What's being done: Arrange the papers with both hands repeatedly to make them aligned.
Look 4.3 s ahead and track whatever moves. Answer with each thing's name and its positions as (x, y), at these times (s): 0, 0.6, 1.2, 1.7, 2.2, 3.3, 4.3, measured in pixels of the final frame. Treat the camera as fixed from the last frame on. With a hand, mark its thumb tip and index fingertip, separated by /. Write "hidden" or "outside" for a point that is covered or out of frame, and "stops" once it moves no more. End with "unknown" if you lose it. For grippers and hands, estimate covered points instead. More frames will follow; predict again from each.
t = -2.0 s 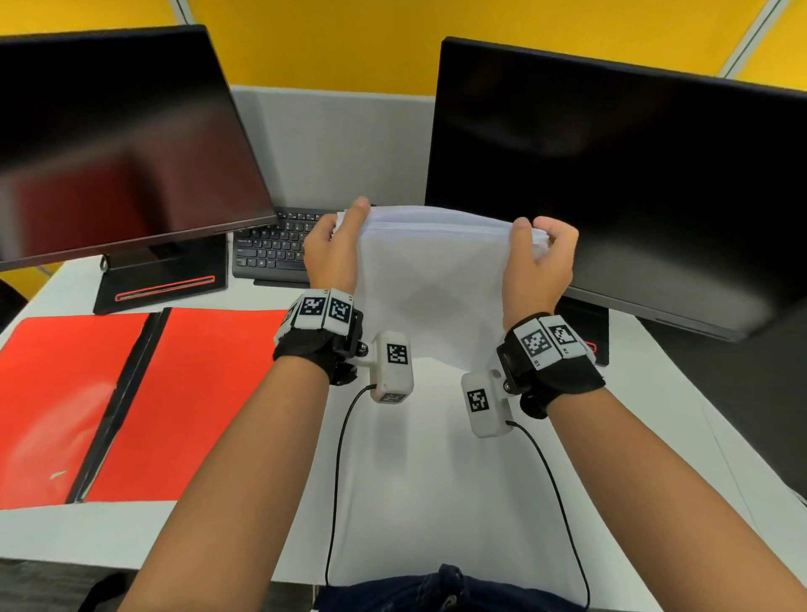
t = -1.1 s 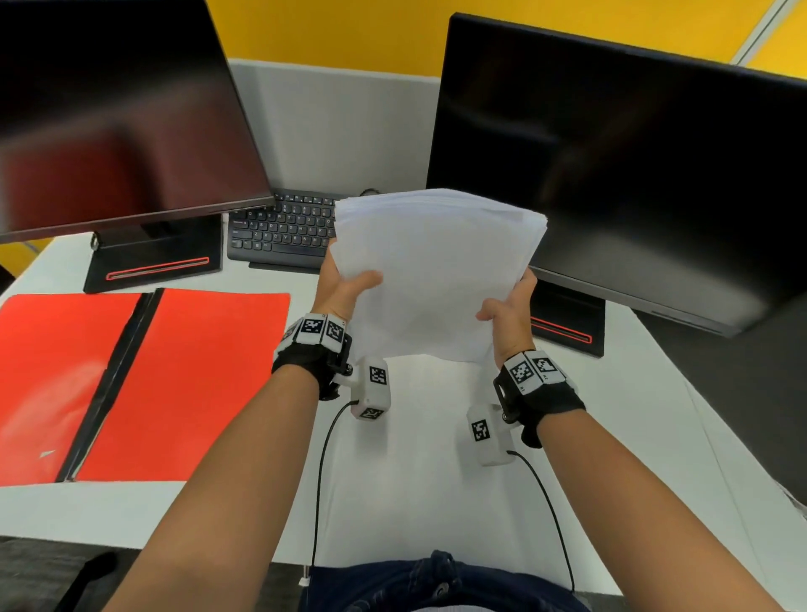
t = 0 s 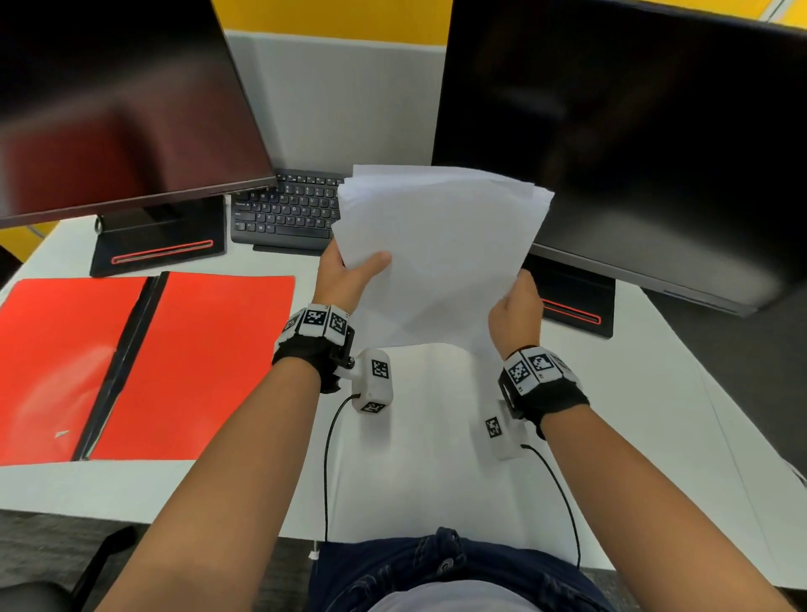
stack of white papers: (436, 259) (439, 265) (436, 262) (414, 249) (420, 267) (419, 268) (433, 271)
left hand: (387, 257)/(371, 230) (395, 248)/(384, 224) (395, 248)/(384, 228) (370, 224)/(341, 207) (339, 177)/(329, 206) (365, 244)/(349, 224) (405, 223)/(404, 135)
right hand: (509, 301)/(501, 279) (526, 295)/(521, 298) (502, 306)/(544, 245) (479, 214)/(501, 196) (517, 175)/(508, 202) (501, 228)/(524, 203) (484, 282)/(490, 252)

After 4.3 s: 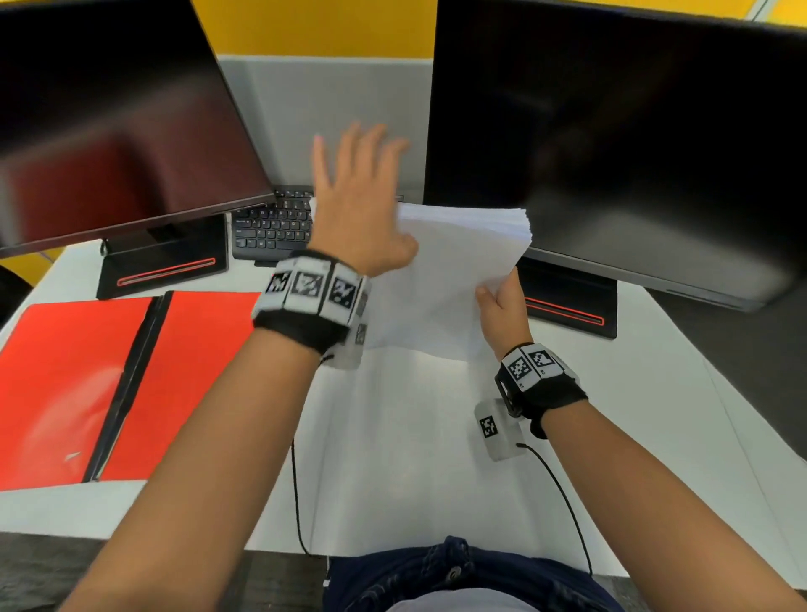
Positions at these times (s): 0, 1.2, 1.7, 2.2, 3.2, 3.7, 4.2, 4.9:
stack of white papers: (431, 280) (463, 302) (462, 300) (460, 301) (458, 306) (451, 308) (446, 240) (446, 271)
left hand: (399, 235)/(394, 149) (401, 306)/(370, 282) (381, 240)/(346, 243) (382, 231)/(370, 243) (377, 284)/(377, 263) (377, 284)/(378, 263) (391, 283)/(388, 273) (380, 305)/(373, 275)
right hand: (482, 289)/(487, 258) (524, 321)/(544, 291) (551, 250)/(558, 259) (559, 244)/(562, 262) (549, 297)/(561, 241) (459, 271)/(447, 253) (523, 237)/(514, 213) (492, 325)/(519, 282)

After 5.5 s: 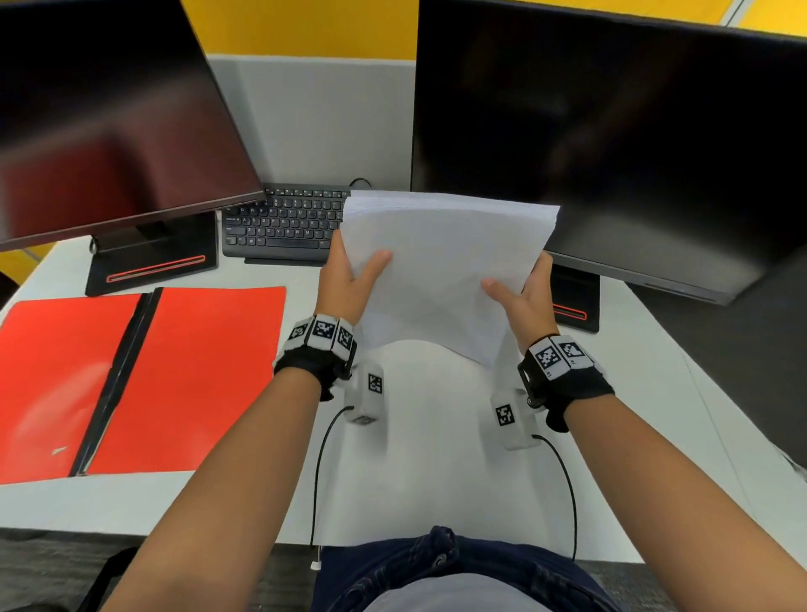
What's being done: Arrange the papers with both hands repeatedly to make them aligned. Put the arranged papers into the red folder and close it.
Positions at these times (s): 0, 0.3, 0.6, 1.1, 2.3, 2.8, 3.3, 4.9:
stack of white papers: (440, 271) (446, 264) (444, 270) (442, 268) (438, 270) (440, 272) (425, 270) (198, 372)
red folder with black spine: (121, 379) (121, 379) (121, 379) (121, 379) (121, 379) (121, 379) (121, 379) (68, 388)
left hand: (385, 252)/(365, 228) (411, 210)/(367, 183) (394, 265)/(366, 232) (391, 267)/(376, 241) (374, 184)/(369, 193) (370, 288)/(367, 253) (352, 290)/(348, 298) outside
right hand: (485, 281)/(517, 251) (495, 271)/(520, 238) (499, 274)/(523, 235) (488, 291)/(511, 259) (525, 197)/(541, 190) (500, 303)/(515, 258) (498, 296)/(487, 281) (263, 367)/(276, 357)

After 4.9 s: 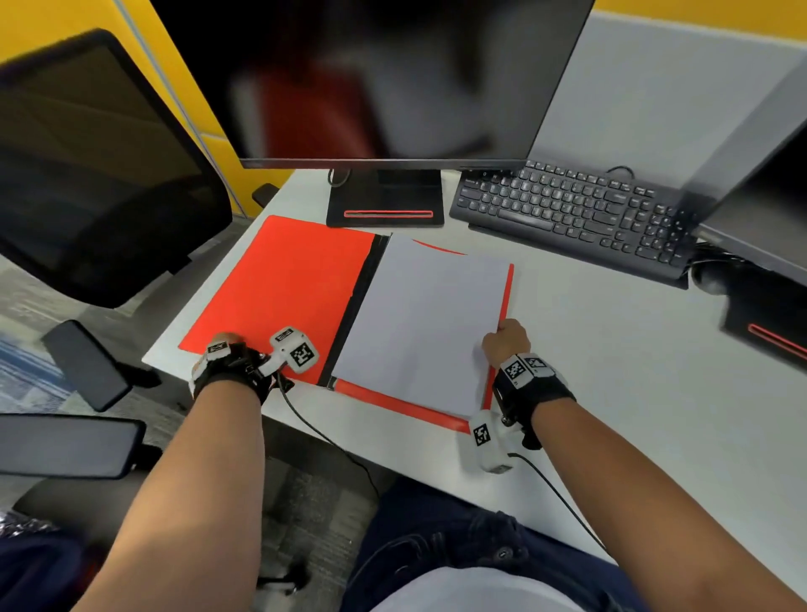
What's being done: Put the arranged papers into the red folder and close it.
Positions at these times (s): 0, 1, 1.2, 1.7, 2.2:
red folder with black spine: (353, 312) (438, 313) (443, 330) (439, 332) (518, 317)
left hand: (262, 334)/(239, 332) (417, 381)/(422, 342) (447, 421)/(448, 366) (375, 341)/(343, 311) (451, 329)/(421, 301)
right hand: (493, 340)/(497, 332) (494, 338)/(493, 329) (502, 324)/(493, 337) (499, 355)/(501, 351) (579, 358)/(565, 353)

